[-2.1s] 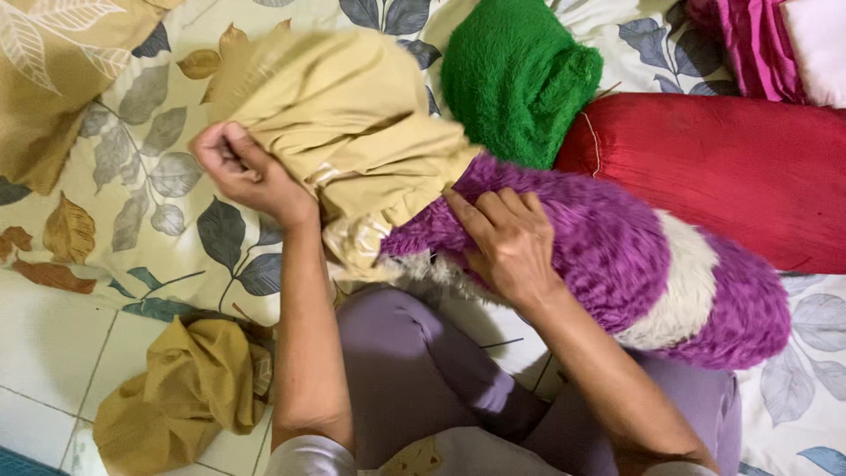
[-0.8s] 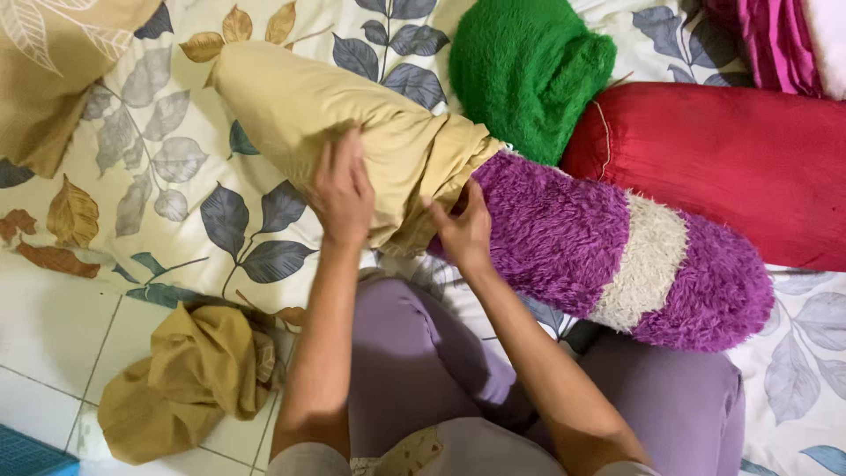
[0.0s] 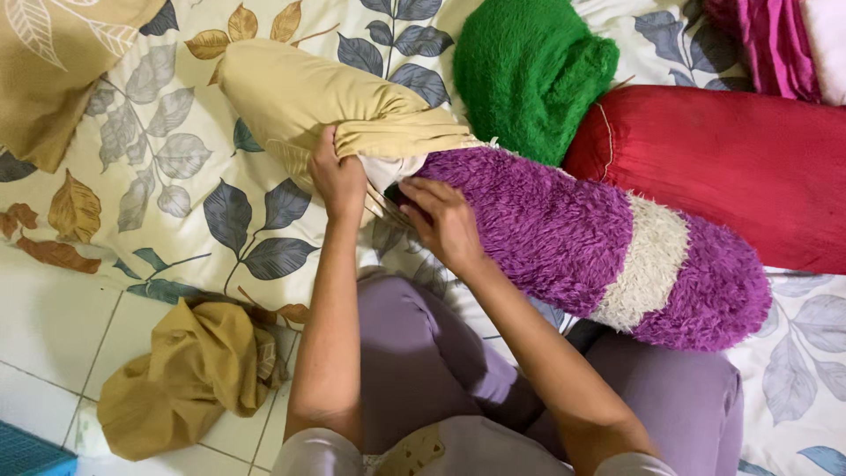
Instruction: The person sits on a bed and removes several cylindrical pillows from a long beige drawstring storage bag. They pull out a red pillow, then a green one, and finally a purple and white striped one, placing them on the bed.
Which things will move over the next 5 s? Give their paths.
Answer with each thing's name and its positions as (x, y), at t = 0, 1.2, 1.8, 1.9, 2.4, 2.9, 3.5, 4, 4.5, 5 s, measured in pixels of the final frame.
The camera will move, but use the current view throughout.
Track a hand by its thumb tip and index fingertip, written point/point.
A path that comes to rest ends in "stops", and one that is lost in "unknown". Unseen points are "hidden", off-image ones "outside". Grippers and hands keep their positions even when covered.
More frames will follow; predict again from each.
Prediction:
beige fabric bag: (330, 112) (326, 119) (303, 110) (296, 111) (311, 108) (329, 111) (247, 196) (286, 199) (289, 191) (289, 185)
purple and white striped furry bolster: (535, 227) (541, 227) (539, 220) (539, 220) (519, 209) (536, 223) (524, 247) (514, 243) (502, 233) (502, 233)
green furry pillow: hidden (376, 182) (376, 182) (376, 182) (372, 154) (385, 181) (363, 165) (390, 184) (385, 157) (401, 163)
left hand: (342, 141)/(344, 121) (375, 178)/(366, 152) (339, 191)/(325, 156) (336, 187)/(319, 153) (348, 142)/(332, 118) (330, 182)/(322, 169) (303, 146)/(293, 127) (350, 253)/(314, 218) (346, 215)/(326, 187) (327, 246)/(315, 226)
right hand: (409, 210)/(408, 186) (409, 153)/(407, 127) (373, 139)/(363, 127) (365, 131)/(360, 126) (397, 162)/(376, 136) (420, 184)/(410, 155) (562, 204)/(559, 180) (401, 211)/(395, 199) (369, 215)/(363, 170) (387, 185)/(392, 182)

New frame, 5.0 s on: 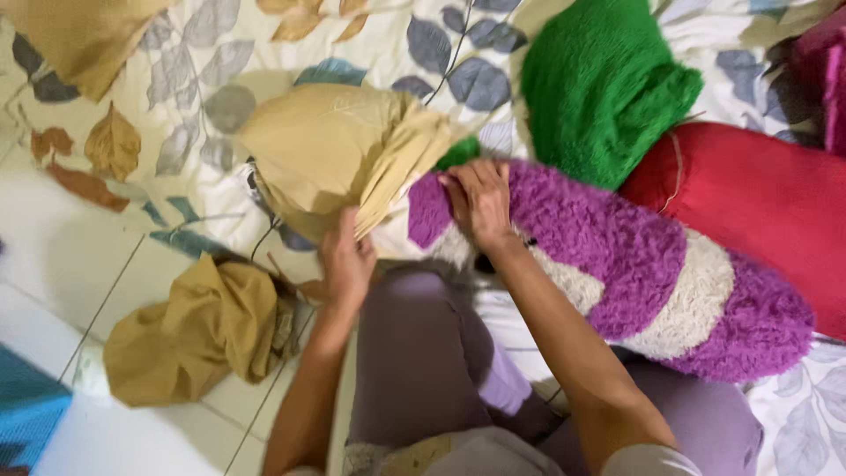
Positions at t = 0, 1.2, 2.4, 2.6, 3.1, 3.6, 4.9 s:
beige fabric bag: (341, 156) (350, 169) (329, 206) (352, 182) (311, 147) (302, 160) (328, 211)
purple and white striped furry bolster: (555, 245) (584, 270) (610, 280) (611, 268) (601, 268) (602, 259) (620, 280)
green furry pillow: (459, 153) (484, 177) hidden hidden (370, 261) (370, 261) (415, 230)
left hand: (368, 225)/(359, 202) (245, 155)/(262, 160) (149, 135)/(158, 141) (244, 166)/(234, 163) (283, 177)/(301, 190) (313, 221)/(290, 194) (216, 247)/(281, 233)
right hand: (443, 174)/(450, 172) (508, 257)/(501, 240) (569, 248)/(574, 240) (525, 217)/(533, 208) (470, 228)/(471, 223) (490, 184)/(499, 179) (409, 260)/(428, 219)

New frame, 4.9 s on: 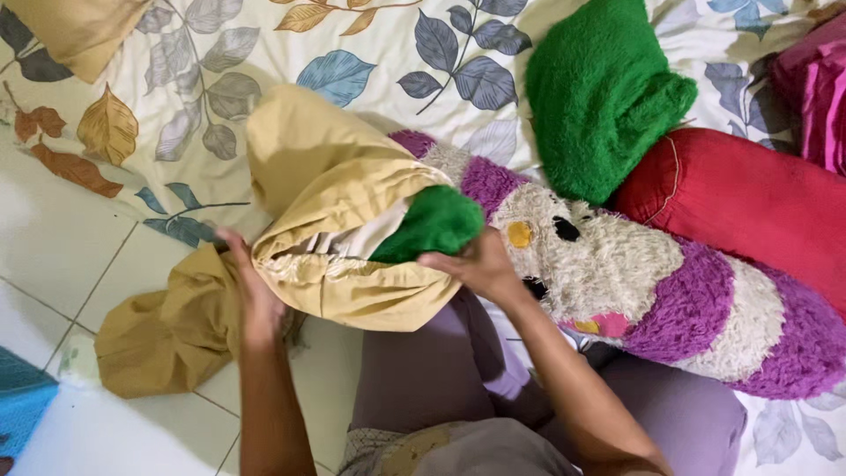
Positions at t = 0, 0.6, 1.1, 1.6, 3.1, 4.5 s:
beige fabric bag: (337, 205) (370, 248) (358, 207) (415, 107) (448, 126) (377, 161)
green furry pillow: (430, 225) (444, 244) (480, 199) (508, 165) (507, 214) (523, 176)
left hand: (226, 238)/(289, 226) (296, 114)/(298, 125) (453, 290)/(444, 256) (400, 202)/(405, 182) (389, 74)/(371, 69) (283, 146)/(299, 156)
right hand: (424, 253)/(440, 214) (493, 260)/(485, 257) (514, 208)/(517, 204) (569, 164)/(568, 164) (520, 259)/(523, 216) (595, 209)/(589, 165)

